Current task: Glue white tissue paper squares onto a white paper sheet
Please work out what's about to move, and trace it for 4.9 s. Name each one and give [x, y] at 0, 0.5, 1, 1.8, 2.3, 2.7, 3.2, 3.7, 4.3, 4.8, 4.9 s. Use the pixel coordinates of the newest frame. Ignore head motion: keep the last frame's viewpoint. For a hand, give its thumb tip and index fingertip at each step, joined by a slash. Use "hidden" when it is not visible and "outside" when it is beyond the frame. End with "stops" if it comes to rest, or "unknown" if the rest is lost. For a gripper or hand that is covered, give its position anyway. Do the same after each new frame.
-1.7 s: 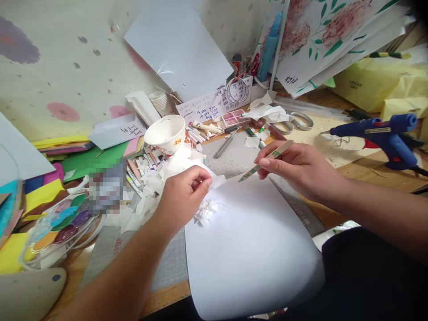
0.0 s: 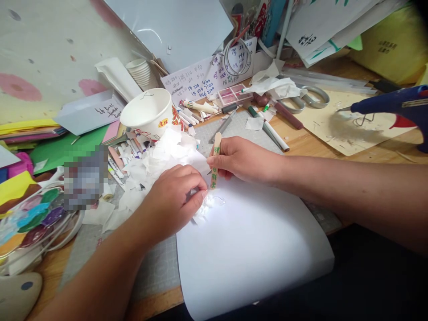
wooden craft stick with green print: [215, 160] [237, 144] [233, 159] [233, 160] [232, 159] [232, 157] [238, 148] [239, 159] [234, 157] [232, 158] [231, 159]
white tissue paper square: hidden hidden hidden [181, 189] [191, 180] [218, 191] [212, 183] [204, 167] [218, 192] [218, 195] [218, 196]
left hand: [202, 190]/[204, 197] [180, 177]/[185, 179] [193, 181]/[201, 180] [176, 195]/[179, 195] [181, 178]/[177, 177] [212, 187]/[215, 191] [205, 180]/[211, 184] [190, 169]/[195, 168] [209, 190]/[214, 194] stops
right hand: [209, 161]/[220, 172] [231, 138]/[236, 145] [224, 155]/[230, 164] [225, 155]/[230, 163] [224, 157]/[230, 165] [221, 158]/[227, 165] [231, 145]/[234, 152] [232, 153]/[239, 162] [225, 156]/[230, 164] [224, 154]/[229, 164] [223, 156]/[228, 167]

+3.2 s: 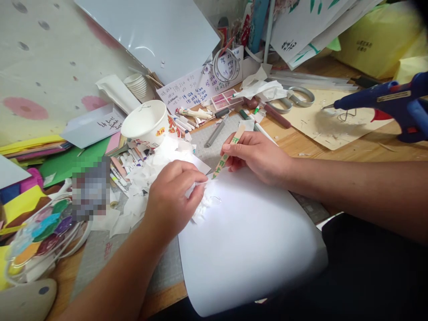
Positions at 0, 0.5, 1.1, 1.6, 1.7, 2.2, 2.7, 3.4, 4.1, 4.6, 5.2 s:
wooden craft stick with green print: [229, 151] [231, 161] [226, 159] [225, 160] [224, 161] [221, 166] [227, 165] [224, 163] [225, 164] [224, 162] [231, 159]
white tissue paper square: [208, 185] [199, 170] [215, 192] [215, 196] [214, 196] [213, 197] [215, 196] hidden hidden hidden hidden
white tissue paper square: hidden hidden hidden hidden hidden hidden hidden hidden hidden [154, 162] [218, 195]
left hand: [201, 182]/[207, 185] [187, 172]/[191, 172] [206, 192]/[211, 195] [207, 191]/[210, 196] [207, 192]/[210, 197] [205, 191]/[207, 196] [205, 191]/[205, 196] [202, 191]/[211, 195] [142, 180]/[149, 169] [149, 164]/[153, 166] [210, 192]/[215, 195]
right hand: [222, 149]/[226, 155] [223, 156]/[230, 163] [218, 159]/[223, 165] [217, 157]/[222, 166] [216, 159]/[222, 169] [213, 167]/[218, 175] [219, 162]/[224, 170] [216, 160]/[222, 169] [216, 160]/[224, 168] [218, 157]/[223, 165] [224, 154]/[228, 162]

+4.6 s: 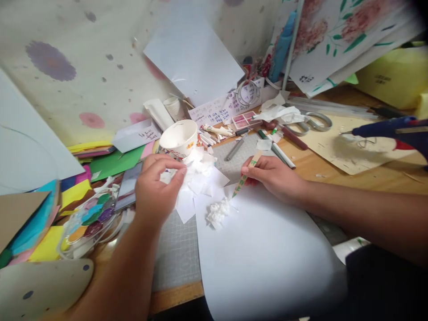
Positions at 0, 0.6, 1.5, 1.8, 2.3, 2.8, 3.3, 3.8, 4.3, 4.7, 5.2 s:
wooden craft stick with green print: [245, 175] [252, 173] [246, 180] [245, 181] [251, 182] [250, 177] [251, 174] [248, 179] [254, 174] [252, 173] [246, 180]
white tissue paper square: [190, 169] [240, 204] stops
left hand: [185, 170]/[188, 172] [230, 201]/[234, 204] [230, 199]/[231, 203] [230, 198]/[228, 202] [229, 198]/[229, 203] [232, 203]/[230, 203] [229, 200]/[232, 204] [231, 200]/[234, 204] [231, 194]/[232, 197] [224, 201]/[224, 201] [228, 204]/[230, 206]
right hand: [241, 170]/[244, 178] [246, 168]/[250, 175] [239, 180]/[243, 186] [238, 181]/[242, 188] [242, 183]/[247, 187] [240, 176]/[246, 184] [245, 171]/[250, 180] [241, 177]/[245, 185] [248, 170]/[253, 176] [244, 172]/[250, 178] [238, 181]/[243, 187]

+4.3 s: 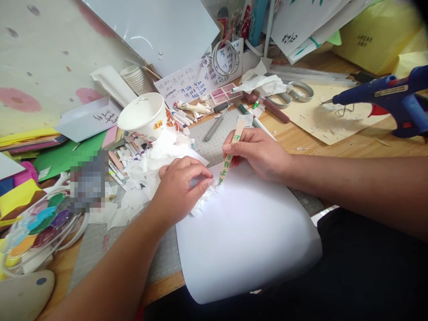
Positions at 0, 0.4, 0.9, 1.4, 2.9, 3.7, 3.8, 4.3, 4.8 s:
wooden craft stick with green print: [231, 152] [228, 152] [223, 160] [232, 151] [230, 156] [224, 159] stops
white tissue paper square: hidden hidden hidden hidden hidden hidden hidden [147, 166] [189, 165]
left hand: [208, 178]/[211, 181] [200, 187]/[201, 187] [205, 190]/[208, 190] [209, 188]/[208, 189] [206, 184]/[207, 188] [141, 163]/[147, 159] [146, 167]/[154, 161] [142, 165]/[143, 169] [179, 160]/[179, 166]
right hand: [224, 149]/[229, 155] [219, 151]/[226, 158] [214, 162]/[220, 169] [225, 147]/[232, 153] [220, 155]/[225, 163] [214, 157]/[221, 164] stops

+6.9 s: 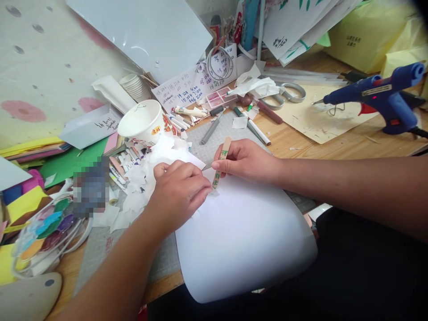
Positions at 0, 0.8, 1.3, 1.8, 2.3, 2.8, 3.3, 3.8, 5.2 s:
wooden craft stick with green print: [221, 163] [224, 159] [223, 161] [223, 157] [237, 151] [233, 173] [232, 171] [232, 163] [231, 168]
white tissue paper square: hidden hidden [185, 181] [183, 175] [217, 196] [212, 195] [211, 198] [214, 201] [206, 193]
left hand: [206, 185]/[207, 190] [183, 169]/[187, 171] [182, 183]/[185, 179] [176, 168]/[180, 172] [200, 190]/[208, 198] [202, 188]/[206, 192] [199, 190]/[206, 195] [197, 197]/[218, 205] [172, 176]/[177, 174]
right hand: [212, 167]/[218, 172] [215, 159]/[221, 164] [214, 161]/[220, 162] [215, 158]/[221, 163] [226, 149]/[234, 154] [224, 182]/[227, 183] [223, 177]/[228, 180] [224, 167]/[230, 173] [222, 172]/[228, 175]

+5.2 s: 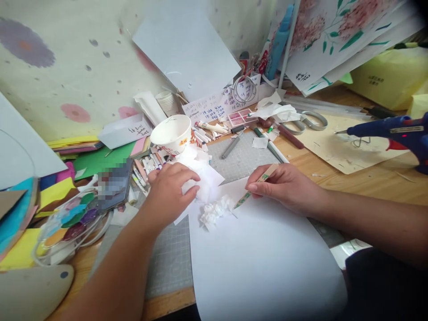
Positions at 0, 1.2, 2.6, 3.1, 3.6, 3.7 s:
wooden craft stick with green print: [255, 186] [257, 184] [279, 209] [268, 233] [262, 245] [265, 246]
white tissue paper square: [201, 188] [229, 218] [235, 221] [234, 219] [230, 215] [230, 215]
left hand: [194, 185]/[198, 183] [221, 215]/[221, 223] [225, 211]/[219, 222] [226, 214]/[221, 223] [220, 222]/[221, 230] [220, 226]/[218, 233]
right hand: [247, 189]/[252, 193] [247, 187]/[256, 196] [260, 214]/[264, 222] [260, 235]/[254, 235] [259, 241]/[257, 243] [263, 243]/[261, 245]

